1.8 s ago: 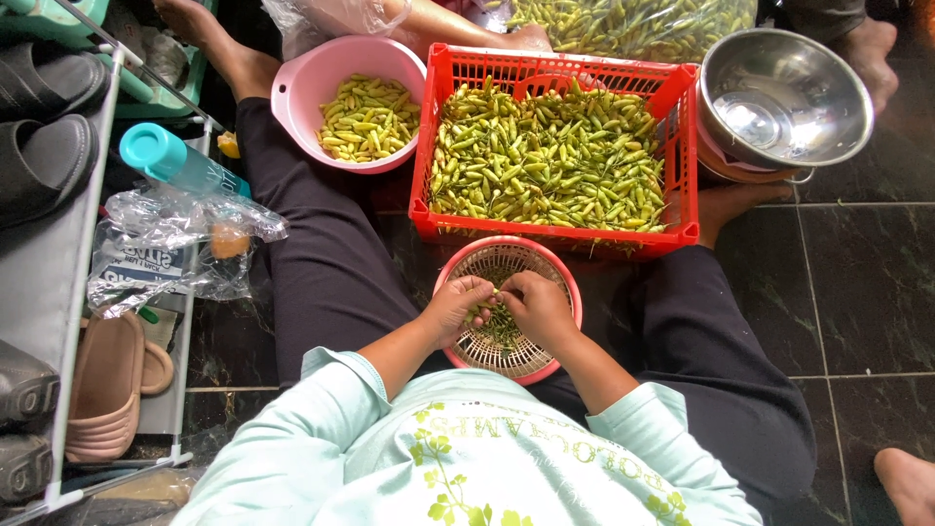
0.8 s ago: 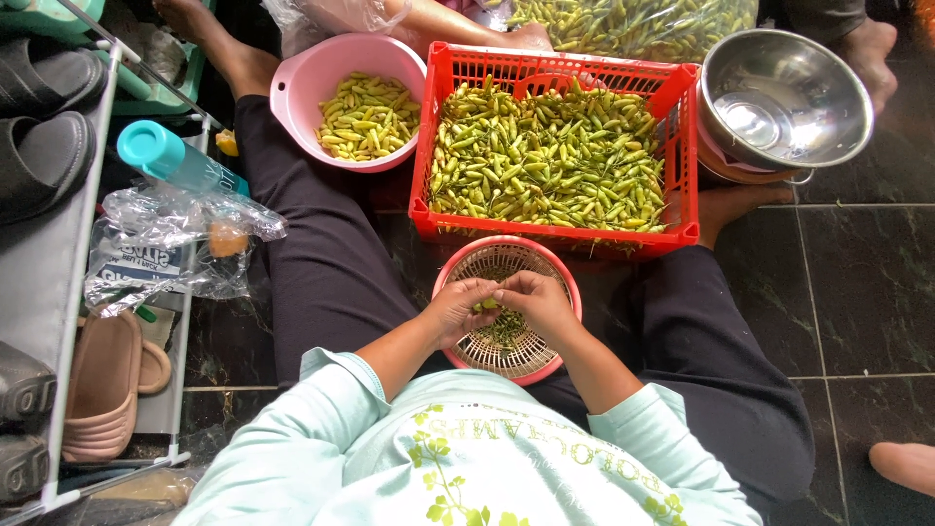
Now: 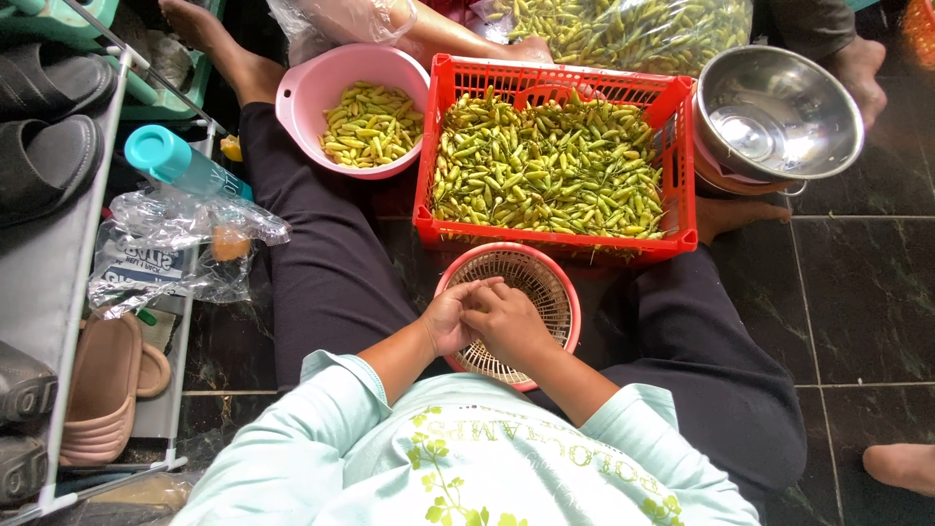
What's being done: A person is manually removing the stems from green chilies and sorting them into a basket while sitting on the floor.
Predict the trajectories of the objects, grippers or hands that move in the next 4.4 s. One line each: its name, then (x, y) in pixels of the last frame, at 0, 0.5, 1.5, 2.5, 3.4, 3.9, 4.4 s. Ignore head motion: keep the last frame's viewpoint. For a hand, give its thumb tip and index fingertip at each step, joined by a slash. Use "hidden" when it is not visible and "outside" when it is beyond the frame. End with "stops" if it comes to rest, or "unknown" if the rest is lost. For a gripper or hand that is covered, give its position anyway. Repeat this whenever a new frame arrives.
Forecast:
handful of green chilies: hidden hidden hidden (498, 157) (510, 187) (516, 255) (486, 280)
left hand: (475, 281)/(496, 277) (487, 281)/(491, 284) (373, 81)/(344, 84) (493, 131)/(501, 126) (510, 166)/(511, 156) (525, 249)/(525, 237) (493, 285)/(499, 275)
right hand: (471, 323)/(464, 316) (496, 294)/(497, 288) (511, 289)/(502, 289) (517, 279)/(511, 275) (544, 253)/(547, 238) (535, 254)/(530, 257) (501, 289)/(501, 270)

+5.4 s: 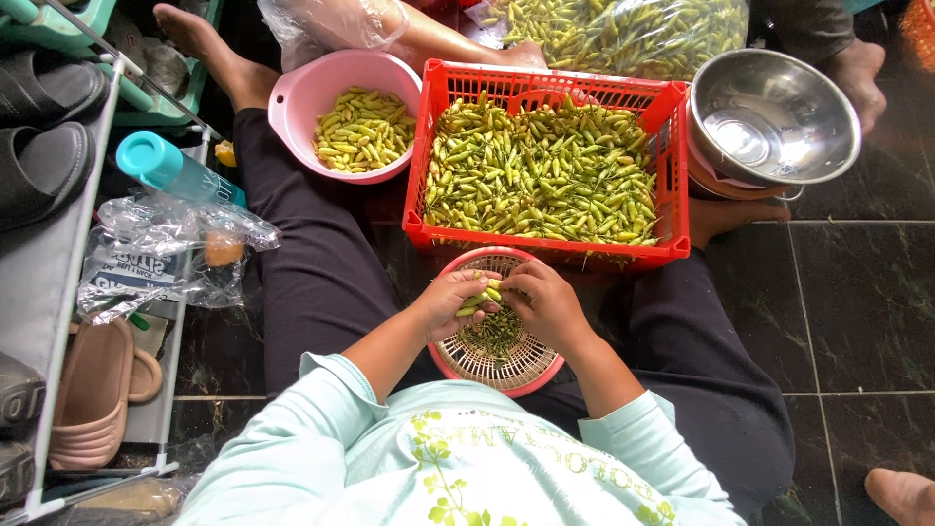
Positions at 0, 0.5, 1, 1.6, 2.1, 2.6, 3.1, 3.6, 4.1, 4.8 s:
handful of green chilies: (479, 301) (484, 300) (487, 290) (468, 282) (473, 285) (485, 292) (488, 295) (483, 293) (484, 297) (485, 283)
left hand: (483, 282)/(496, 277) (484, 280)/(492, 280) (499, 299)/(492, 284) (461, 265)/(480, 250) (462, 263)/(483, 251) (481, 278)/(495, 268) (496, 295)/(501, 282) (497, 297)/(499, 284) (506, 313)/(504, 298) (499, 285)/(493, 281)
right hand: (507, 294)/(501, 287) (514, 296)/(513, 292) (510, 289)/(518, 275) (502, 300)/(502, 291) (486, 305)/(486, 298) (511, 289)/(510, 285) (510, 286)/(510, 296) (506, 289)/(509, 291) (511, 297)/(519, 302) (505, 301)/(504, 299)

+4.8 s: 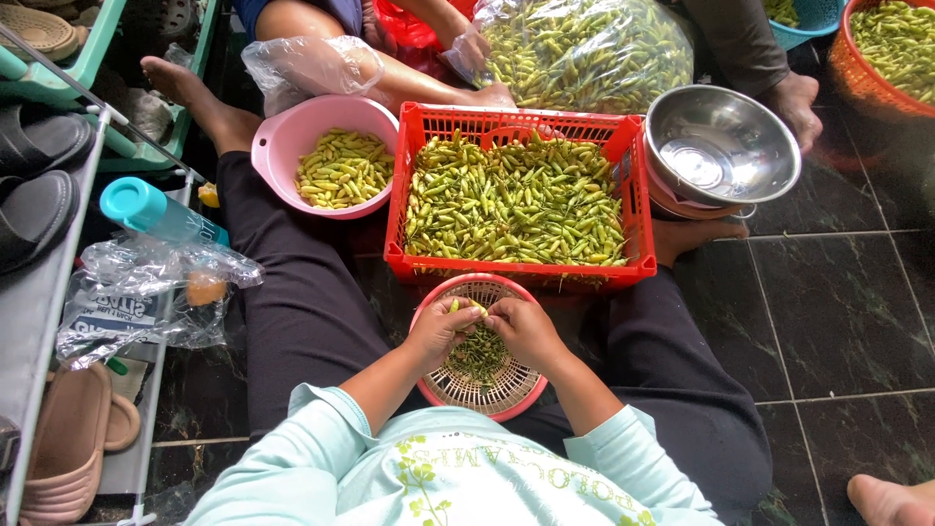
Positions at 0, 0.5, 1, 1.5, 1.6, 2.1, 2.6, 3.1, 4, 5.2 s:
handful of green chilies: (467, 308) (460, 312) (464, 319) (456, 308) (436, 278) hidden hidden hidden hidden hidden
handful of green chilies: hidden hidden hidden hidden hidden hidden hidden (490, 213) (468, 195) (485, 307)
left hand: (480, 309)/(475, 306) (459, 292)/(465, 290) (474, 311)/(470, 307) (469, 306)/(467, 310) (442, 270)/(444, 278) (349, 116)/(295, 136) (535, 238)/(537, 205) (496, 196)/(492, 192) (453, 173)/(463, 169) (493, 295)/(492, 293)
right hand: (487, 324)/(486, 323) (480, 338)/(482, 326) (487, 333)/(487, 332) (494, 338)/(503, 332) (492, 343)/(501, 330) (488, 332)/(500, 327) (484, 338)/(493, 331) (492, 328)/(498, 322) (503, 304)/(507, 296) (500, 301)/(496, 288)

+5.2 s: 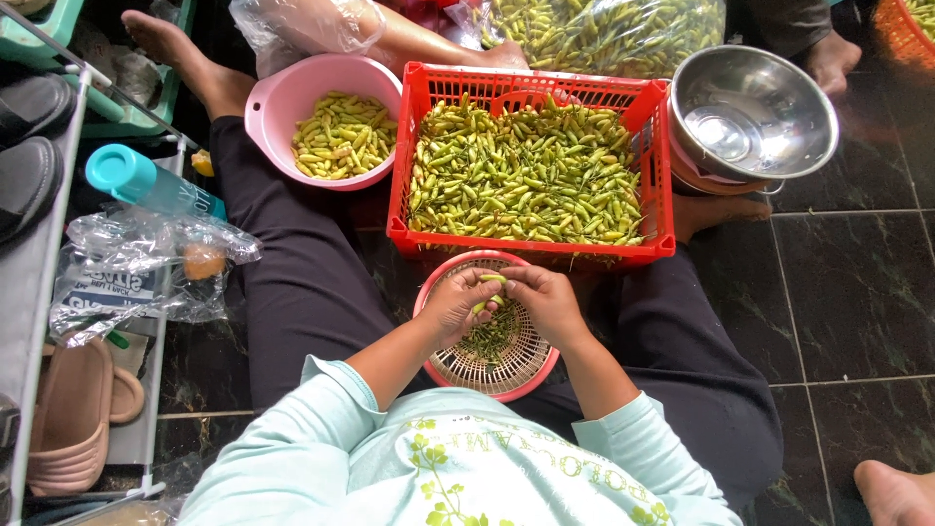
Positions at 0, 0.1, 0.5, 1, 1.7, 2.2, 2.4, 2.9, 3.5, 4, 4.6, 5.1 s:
handful of green chilies: (489, 291) (487, 290) (479, 294) (475, 304) (475, 307) (472, 313) (473, 312) (475, 300) (473, 289) (474, 301) (475, 315) (479, 290)
left hand: (499, 280)/(498, 276) (496, 281)/(491, 277) (478, 268)/(481, 279) (471, 272)/(476, 283) (482, 289)/(482, 292) (481, 298)/(485, 296) (481, 297)/(486, 293) (486, 290)/(485, 287) (465, 271)/(475, 268) (441, 258)/(498, 281) (491, 296)/(491, 296) (465, 268)/(491, 264)
right hand: (506, 286)/(502, 272) (503, 290)/(499, 276) (505, 289)/(504, 299) (487, 318)/(488, 306) (488, 312)/(487, 299) (492, 307)/(488, 301) (500, 294)/(501, 288) (494, 300)/(499, 295) (493, 292)/(495, 285) (475, 316)/(472, 307) (498, 290)/(497, 298) (479, 308)/(470, 299)

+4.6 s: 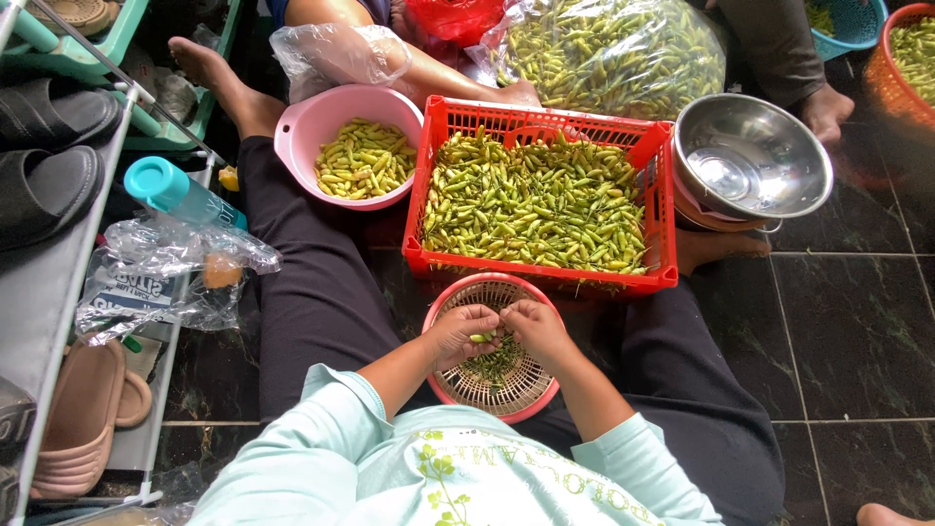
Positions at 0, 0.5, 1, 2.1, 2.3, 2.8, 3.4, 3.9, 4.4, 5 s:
handful of green chilies: (481, 336) (486, 312) (493, 320) (485, 310) (484, 310) (490, 315) (488, 315) hidden hidden hidden
left hand: (497, 317)/(497, 318) (473, 289)/(498, 288) (493, 303)/(502, 305) (470, 294)/(488, 288) (472, 297)/(489, 291) (486, 299)/(489, 296) (499, 319)/(494, 308) (357, 113)/(340, 127) (510, 262)/(521, 237) (450, 180)/(453, 172)
right hand: (505, 313)/(503, 320) (487, 328)/(479, 319) (505, 311)/(507, 309) (502, 319)/(506, 310) (502, 318)/(507, 315) (505, 318)/(512, 316) stops

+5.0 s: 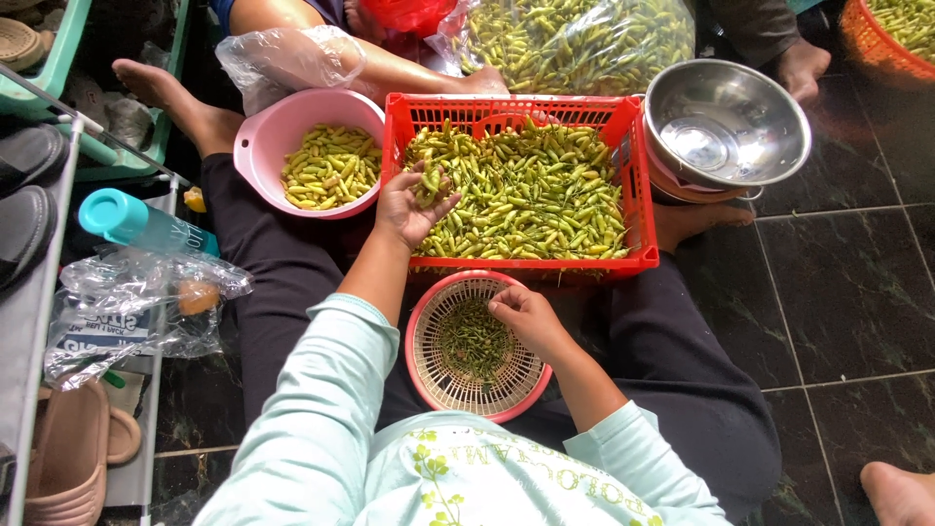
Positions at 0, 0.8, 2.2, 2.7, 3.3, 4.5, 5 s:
handful of green chilies: (430, 186) (475, 248) (476, 309) (462, 309) (470, 308) (463, 300) (472, 309)
left hand: (419, 174)/(421, 165) (493, 248)/(500, 243) (485, 346)/(483, 337) (483, 318)/(482, 313) (491, 320)/(487, 307) (454, 277)/(480, 262) (492, 300)/(494, 299)
right hand: (493, 311)/(492, 310) (499, 273)/(501, 258) (492, 294)/(488, 294) (488, 307)/(488, 309) (488, 296)/(488, 295) (473, 320)/(481, 316) (496, 294)/(496, 296)

